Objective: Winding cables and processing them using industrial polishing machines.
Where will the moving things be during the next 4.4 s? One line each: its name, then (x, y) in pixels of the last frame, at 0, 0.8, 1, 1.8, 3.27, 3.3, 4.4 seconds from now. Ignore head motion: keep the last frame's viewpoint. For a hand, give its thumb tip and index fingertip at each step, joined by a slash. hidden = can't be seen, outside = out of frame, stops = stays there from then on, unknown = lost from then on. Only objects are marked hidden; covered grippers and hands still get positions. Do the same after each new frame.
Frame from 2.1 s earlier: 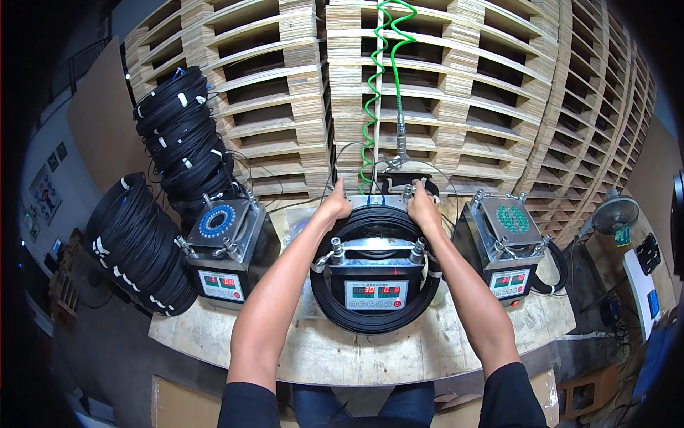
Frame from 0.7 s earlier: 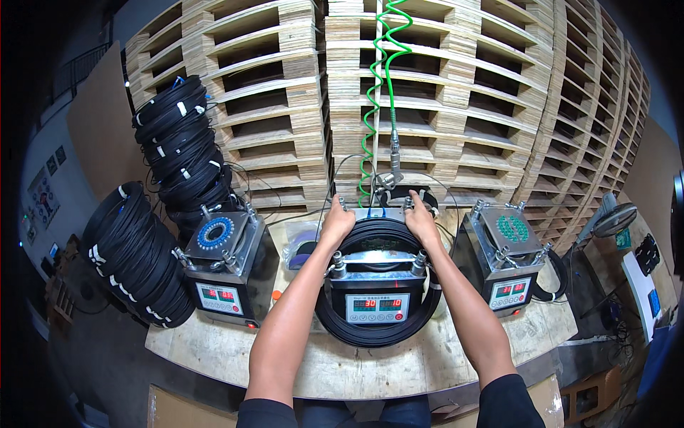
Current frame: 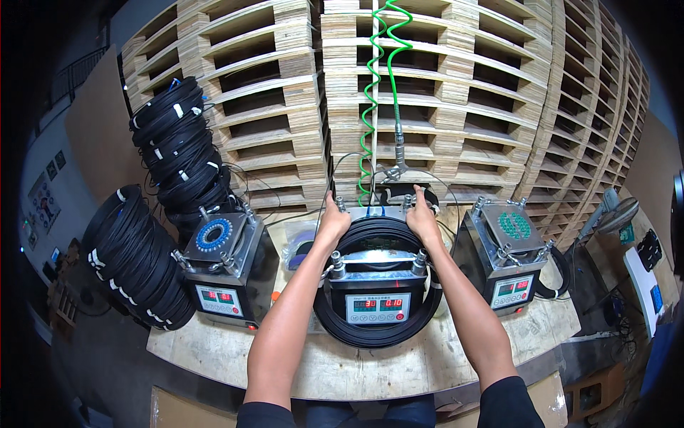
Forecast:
left hand: (342, 214)/(326, 190) (346, 213)/(326, 194) (346, 210)/(323, 191) (347, 205)/(325, 191) (347, 209)/(349, 196) (349, 208)/(353, 198) (375, 199)/(376, 190)
right hand: (411, 211)/(417, 186) (412, 209)/(418, 185) (411, 205)/(416, 182) (406, 203)/(414, 188) (381, 191)/(382, 188) (380, 189)/(381, 187) (382, 176)/(381, 166)

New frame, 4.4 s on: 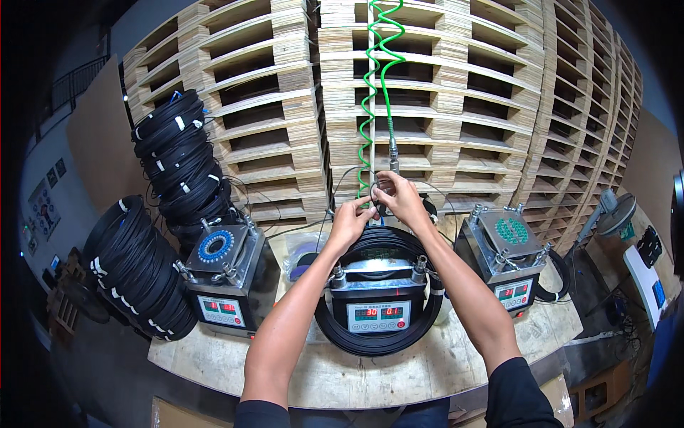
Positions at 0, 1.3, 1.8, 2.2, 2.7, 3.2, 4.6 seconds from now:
left hand: (373, 210)/(373, 201) (351, 224)/(346, 215) (348, 223)/(347, 220) (349, 224)/(348, 214) (348, 221)/(346, 212) (348, 222)/(343, 215) (345, 224)/(329, 206)
right hand: (378, 188)/(378, 177) (402, 215)/(405, 215) (372, 197)/(373, 196) (383, 188)/(379, 187) (381, 214)/(375, 205) (404, 218)/(402, 213) (412, 223)/(412, 201)

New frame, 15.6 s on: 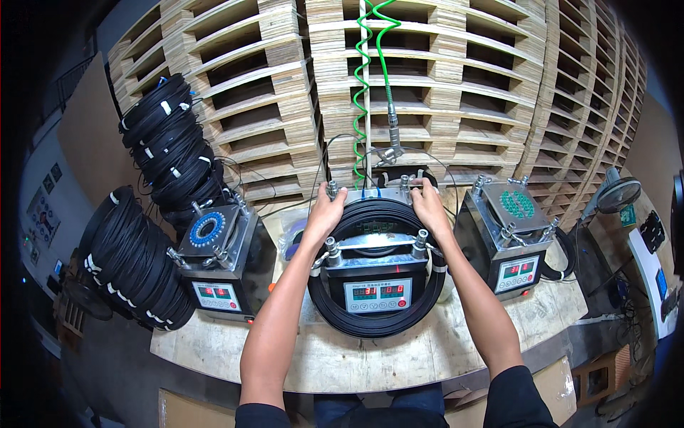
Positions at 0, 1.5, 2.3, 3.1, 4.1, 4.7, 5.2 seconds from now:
right hand: (413, 188)/(415, 181) (387, 181)/(396, 175) (407, 197)/(400, 183) (412, 196)/(408, 176) (410, 193)/(402, 177) (423, 188)/(423, 177) (434, 248)/(440, 248)

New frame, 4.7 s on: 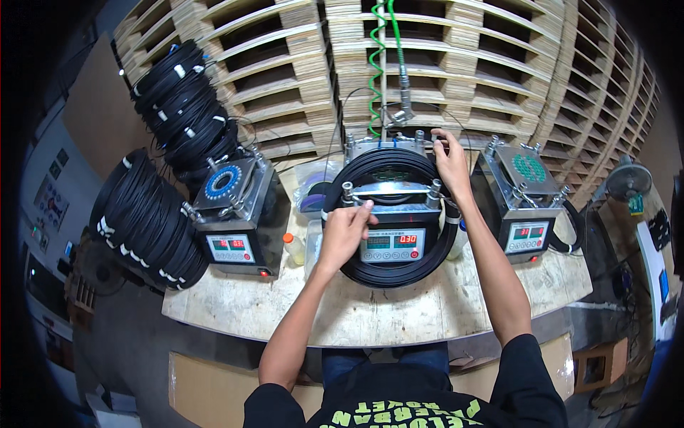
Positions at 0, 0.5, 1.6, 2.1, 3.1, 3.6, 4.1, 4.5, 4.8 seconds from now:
left hand: (366, 203)/(368, 223) (352, 207)/(329, 179) (347, 207)/(330, 184) (348, 207)/(329, 184) (377, 154)/(367, 151) (385, 135)/(375, 140) (383, 120)/(391, 124) (371, 106)/(376, 116) (301, 148)/(303, 151)
right hand: (432, 143)/(432, 133) (443, 200)/(448, 201) (395, 150)/(395, 145) (383, 144)/(390, 141) (394, 138)/(402, 138) (389, 142)/(393, 136) (386, 136)/(384, 127) (402, 144)/(401, 135) (466, 154)/(469, 153)

